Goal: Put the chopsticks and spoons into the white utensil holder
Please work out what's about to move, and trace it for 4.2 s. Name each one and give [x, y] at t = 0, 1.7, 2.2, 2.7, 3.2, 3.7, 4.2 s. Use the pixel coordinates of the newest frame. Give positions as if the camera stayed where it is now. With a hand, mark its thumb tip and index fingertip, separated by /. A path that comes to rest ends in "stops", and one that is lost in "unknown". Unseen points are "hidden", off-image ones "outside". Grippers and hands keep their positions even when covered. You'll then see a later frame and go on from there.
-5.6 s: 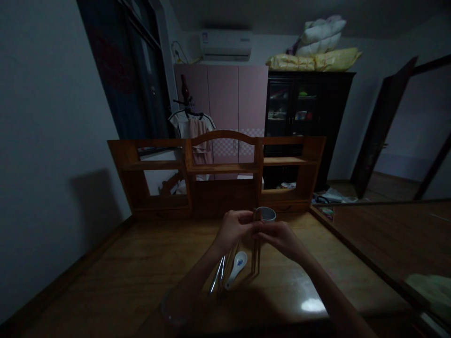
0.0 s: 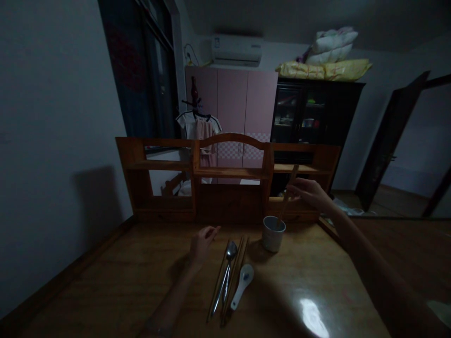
pair of wooden chopsticks: [288, 192] [271, 214] stops
left hand: [219, 229]/[217, 234] [215, 235]/[218, 232] [241, 250]/[241, 250] [240, 256]/[237, 254] [236, 244]/[232, 248] [236, 248]/[232, 250] [234, 237]/[232, 244]
right hand: [289, 189]/[288, 191] [325, 206]/[312, 205] unknown

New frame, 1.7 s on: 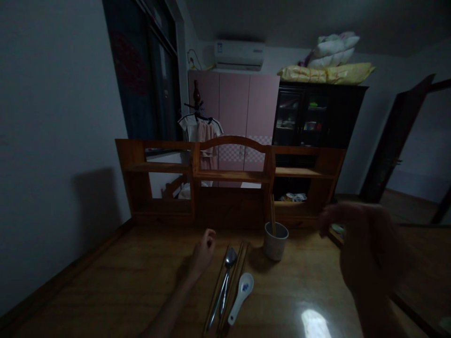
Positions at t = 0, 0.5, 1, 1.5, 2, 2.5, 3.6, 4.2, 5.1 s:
pair of light wooden chopsticks: hidden hidden hidden [232, 257] [233, 259] [231, 253] [225, 250] [230, 255] [218, 236]
pair of dark wooden chopsticks: [233, 286] [233, 286] [233, 286] [233, 285] [233, 283] [234, 279] hidden [236, 260] [235, 280]
left hand: [214, 240]/[217, 238] [241, 258]/[241, 257] [240, 264]/[237, 262] [235, 251]/[232, 255] [236, 255]/[232, 257] [234, 244]/[231, 251] [227, 236]/[228, 242] [231, 240]/[235, 242] [219, 231]/[222, 230]

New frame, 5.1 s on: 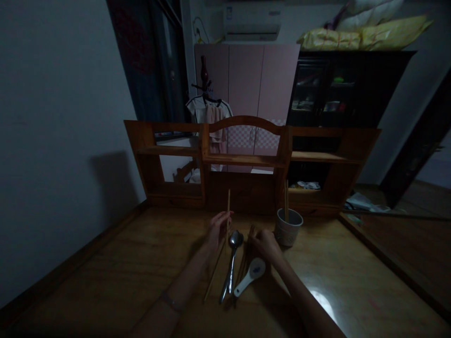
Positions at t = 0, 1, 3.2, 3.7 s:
pair of light wooden chopsticks: [228, 220] [215, 216] [322, 251] [280, 266]
left hand: [230, 215]/[232, 214] [217, 209]/[221, 207] [320, 284]/[320, 264] [292, 281]/[289, 276]
right hand: [252, 234]/[256, 247] [220, 224]/[224, 229] [315, 241]/[310, 243] [280, 260]/[283, 267]

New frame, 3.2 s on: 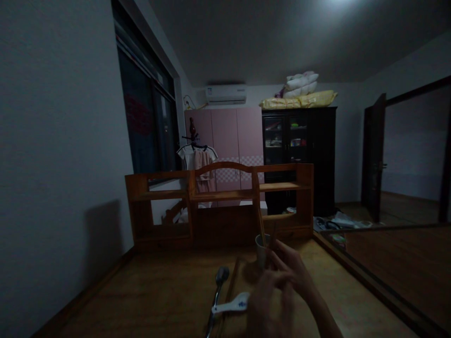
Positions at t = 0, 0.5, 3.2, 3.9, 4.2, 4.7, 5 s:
pair of light wooden chopsticks: [271, 257] [248, 280] [268, 231] stops
pair of dark wooden chopsticks: [230, 294] [230, 294] [230, 294] [230, 294] [230, 294] [230, 294] [232, 272]
left hand: [263, 278]/[267, 266] [259, 292]/[260, 291] [248, 313]/[252, 330] [231, 289]/[232, 326] [227, 260]/[227, 260] [235, 280]/[233, 271] [233, 279]/[233, 274]
right hand: [268, 251]/[267, 255] [246, 273]/[248, 278] [265, 229]/[269, 231] [275, 217]/[273, 219] [238, 255]/[234, 256] [245, 256]/[242, 258] [244, 259]/[241, 259]

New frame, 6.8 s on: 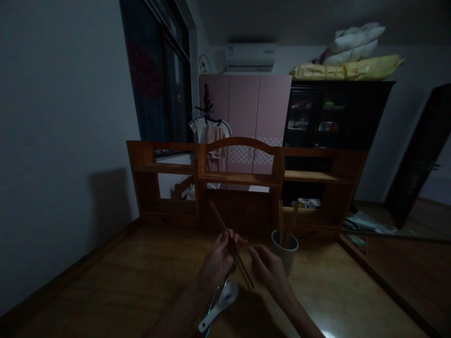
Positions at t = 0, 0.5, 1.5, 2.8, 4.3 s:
pair of dark wooden chopsticks: [232, 245] [254, 264] stops
right hand: [252, 252]/[248, 257] [257, 257]/[253, 250] [257, 254]/[257, 252] [255, 257]/[251, 255] [255, 259]/[253, 263]

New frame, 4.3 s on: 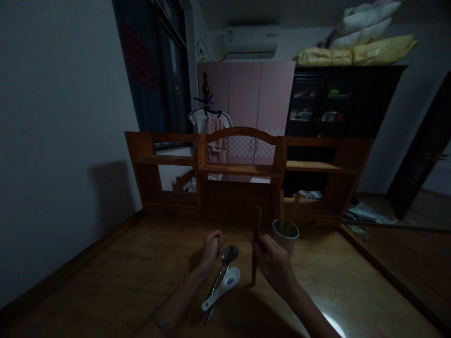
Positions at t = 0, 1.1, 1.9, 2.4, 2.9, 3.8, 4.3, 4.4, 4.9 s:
pair of dark wooden chopsticks: [256, 247] [255, 247] [257, 246] [255, 243] [256, 242] [257, 242] [326, 197] [326, 199] [306, 222]
left hand: [221, 241]/[220, 242] [221, 243]/[222, 243] [256, 267]/[259, 259] [255, 260]/[257, 256] [255, 259]/[257, 257] [259, 261]/[259, 260] [213, 222]/[221, 232] stops
right hand: [256, 245]/[254, 249] [254, 247]/[254, 250] [255, 245]/[259, 249] [257, 244]/[255, 243] [259, 242]/[257, 243] [259, 238]/[259, 240] [329, 194]/[326, 196] [331, 194]/[331, 196] [308, 212]/[311, 215]

